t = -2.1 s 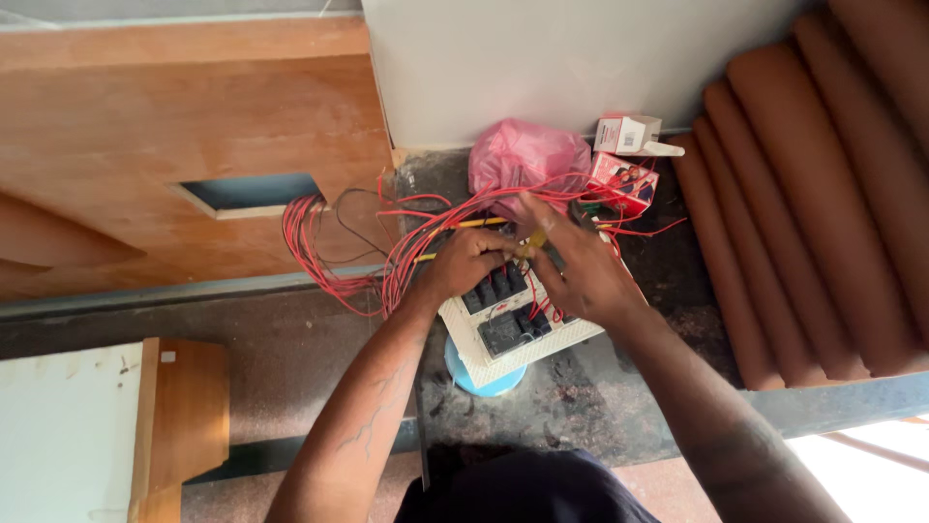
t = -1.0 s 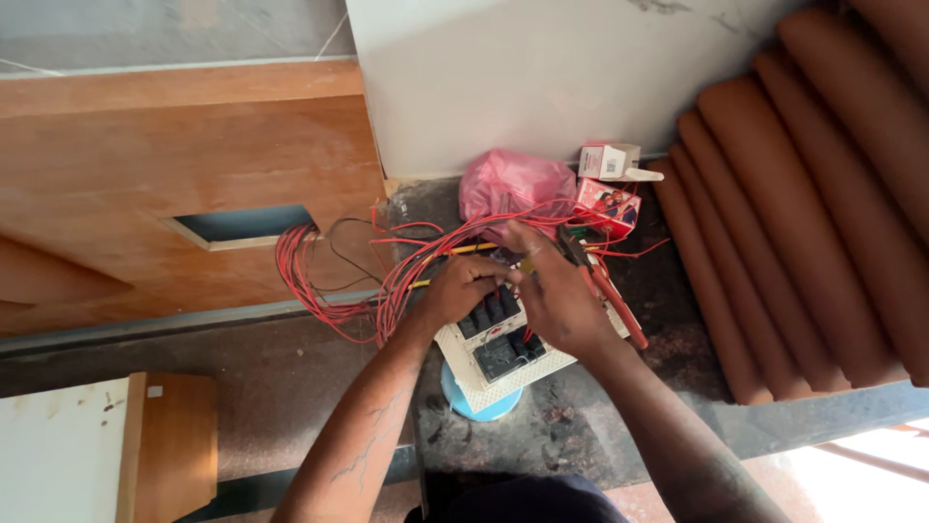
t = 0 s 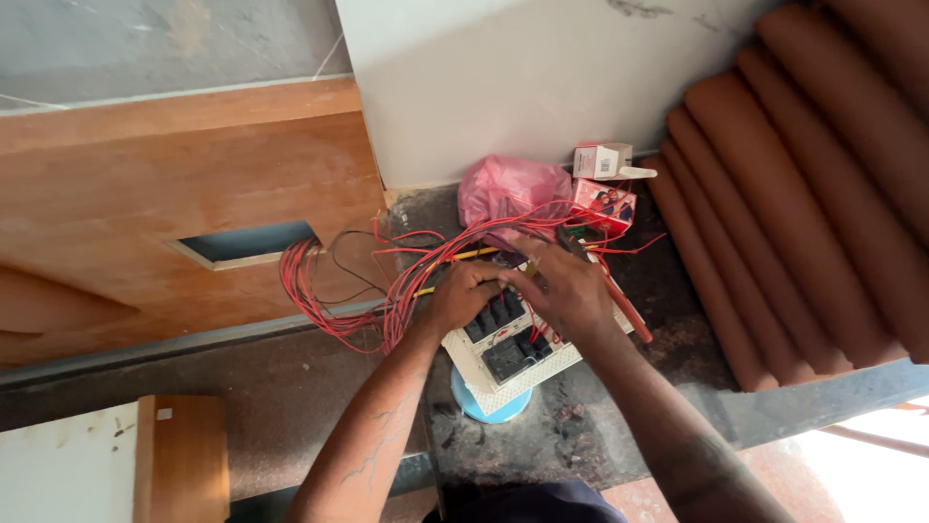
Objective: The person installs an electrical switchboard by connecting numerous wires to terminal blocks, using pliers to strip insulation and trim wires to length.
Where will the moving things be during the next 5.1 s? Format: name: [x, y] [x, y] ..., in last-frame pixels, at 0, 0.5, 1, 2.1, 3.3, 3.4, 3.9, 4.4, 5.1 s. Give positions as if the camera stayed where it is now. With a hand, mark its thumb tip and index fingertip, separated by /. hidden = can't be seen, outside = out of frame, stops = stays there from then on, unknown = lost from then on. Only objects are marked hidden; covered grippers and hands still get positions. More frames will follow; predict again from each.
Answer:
right hand: [509, 278]/[515, 235] [507, 278]/[516, 228] [520, 269]/[523, 220] [507, 277]/[531, 256] [505, 284]/[494, 284] [497, 292]/[499, 272] [501, 284]/[489, 278] [511, 291]/[501, 292] [523, 288]/[516, 279]

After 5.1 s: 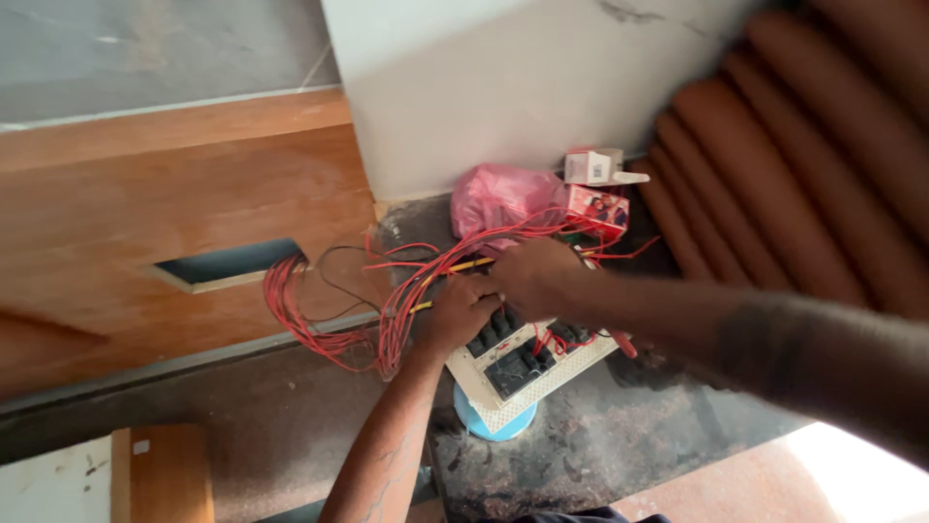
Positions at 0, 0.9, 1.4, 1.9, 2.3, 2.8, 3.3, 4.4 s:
left hand: [501, 299]/[501, 293] [502, 300]/[505, 296] [494, 301]/[498, 298] [496, 300]/[502, 292] [486, 305]/[484, 302] [502, 309]/[504, 296] [512, 291]/[501, 290] [377, 249]/[367, 248]
right hand: [520, 302]/[512, 293] [513, 306]/[500, 272] [536, 305]/[539, 306] [521, 307]/[527, 292] [512, 313]/[513, 312] [506, 316]/[496, 305] [526, 297]/[535, 280] [532, 304]/[531, 309]

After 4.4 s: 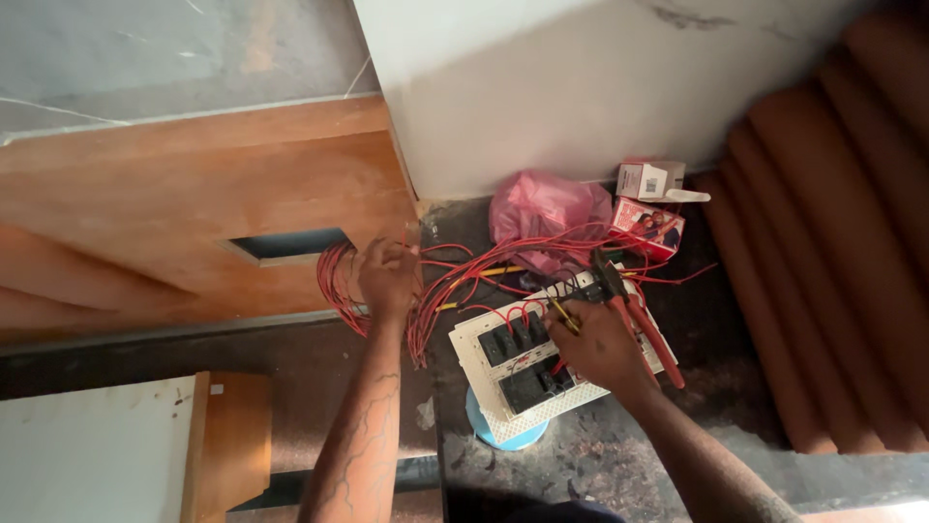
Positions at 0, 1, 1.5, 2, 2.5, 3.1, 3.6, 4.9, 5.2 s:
yellow-handled tester screwdriver: [565, 317] [567, 315] [532, 313] [511, 293] [486, 296] [507, 294] [519, 329] [543, 364] [542, 372]
red wire: hidden [468, 287] [470, 305] [466, 323] [440, 368] [461, 359] [497, 336] [501, 364] [500, 364]
left hand: [408, 246]/[399, 243] [487, 296]/[476, 302] [470, 290]/[478, 301] [459, 320]/[481, 312] [410, 277]/[421, 284] [456, 291]/[460, 275] [507, 320]/[519, 300] [517, 347]/[522, 352] [520, 357]/[524, 353]
right hand: [549, 323]/[548, 328] [545, 323]/[551, 327] [522, 320]/[525, 308] [487, 296]/[484, 314] [469, 316]/[475, 311] [491, 301]/[495, 304] [513, 349]/[511, 345] [541, 366]/[535, 348] [545, 363]/[527, 347]

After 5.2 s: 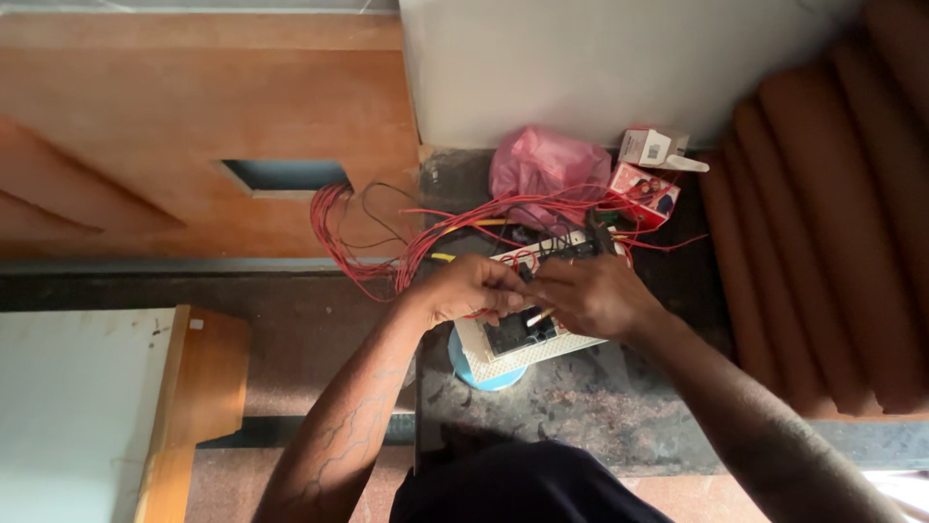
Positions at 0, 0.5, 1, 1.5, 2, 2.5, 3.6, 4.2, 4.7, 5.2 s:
yellow-handled tester screwdriver: [543, 314] [545, 293] [555, 287] [543, 309] [544, 298] [562, 288] [576, 302] [578, 342] [558, 310] [568, 309]
red wire: [501, 307] [514, 297] [523, 298] [519, 295] [522, 290] [525, 283] [536, 289] stops
left hand: [520, 303]/[524, 301] [518, 304]/[521, 304] [528, 301]/[529, 296] [526, 302]/[532, 299] [524, 291]/[524, 293] [524, 286]/[527, 287] [533, 285]/[531, 285] stops
right hand: [546, 306]/[530, 288] [531, 306]/[546, 301] [543, 295]/[552, 310] [533, 314]/[529, 285] [545, 294]/[538, 280] [543, 295]/[543, 273] [552, 297]/[553, 294] [559, 296]/[554, 309] [555, 299]/[559, 297] [557, 311]/[561, 277]

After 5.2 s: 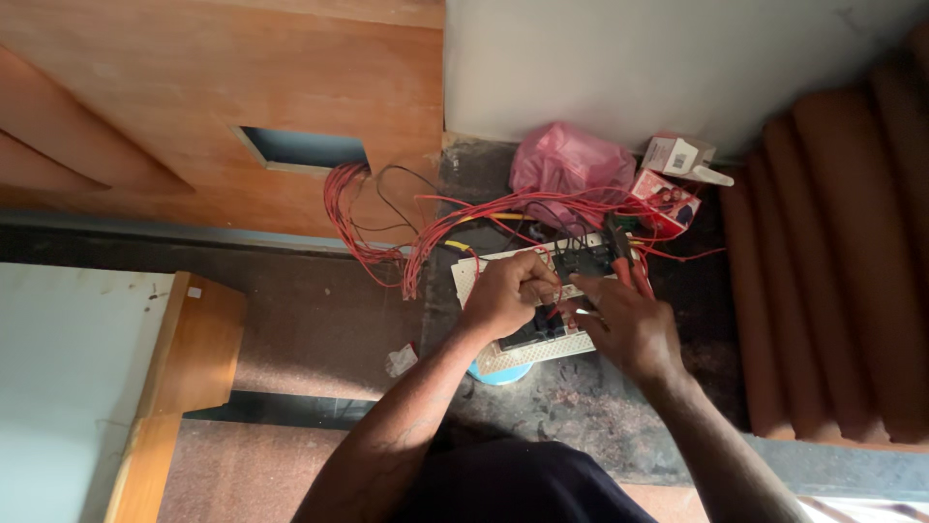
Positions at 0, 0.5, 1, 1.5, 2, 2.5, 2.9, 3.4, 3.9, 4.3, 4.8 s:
yellow-handled tester screwdriver: [584, 311] [597, 337] [570, 320] [608, 296] [564, 314] [573, 271] [556, 277] [553, 286] [553, 284] [550, 284] [555, 316]
red wire: [553, 292] [557, 293] [552, 294] [553, 286] [550, 287] [529, 274] [504, 291] [501, 297] stops
left hand: [550, 286]/[550, 286] [552, 289]/[550, 289] [545, 288]/[548, 288] [545, 283]/[546, 283] [541, 285]/[545, 283] [529, 283]/[525, 275] [487, 278]/[488, 271] [478, 294]/[473, 281] [466, 304]/[480, 292] [468, 288]/[473, 282] [473, 292]/[474, 290]
right hand: [572, 312]/[578, 278] [574, 292]/[570, 318] [572, 311]/[568, 288] [574, 288]/[565, 285] [566, 300]/[562, 288] [545, 272]/[543, 286] [526, 285]/[529, 271] [525, 291]/[531, 274] [526, 290]/[529, 274] [525, 289]/[530, 273] [544, 280]/[550, 277]

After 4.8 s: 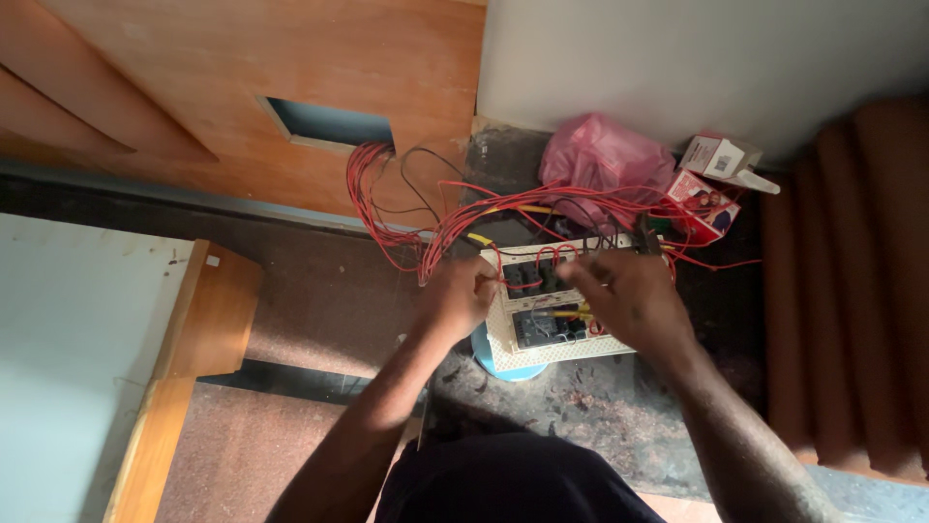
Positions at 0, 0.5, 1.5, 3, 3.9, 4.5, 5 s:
yellow-handled tester screwdriver: [576, 314] [553, 276] hidden hidden hidden hidden hidden
red wire: [515, 285] [519, 285] [499, 274] [502, 265] stops
right hand: [569, 276]/[575, 273] [553, 281]/[551, 259] [518, 272]/[520, 271] [523, 266]/[529, 253] [516, 265]/[523, 253] [518, 267]/[531, 249] [517, 269]/[531, 249]

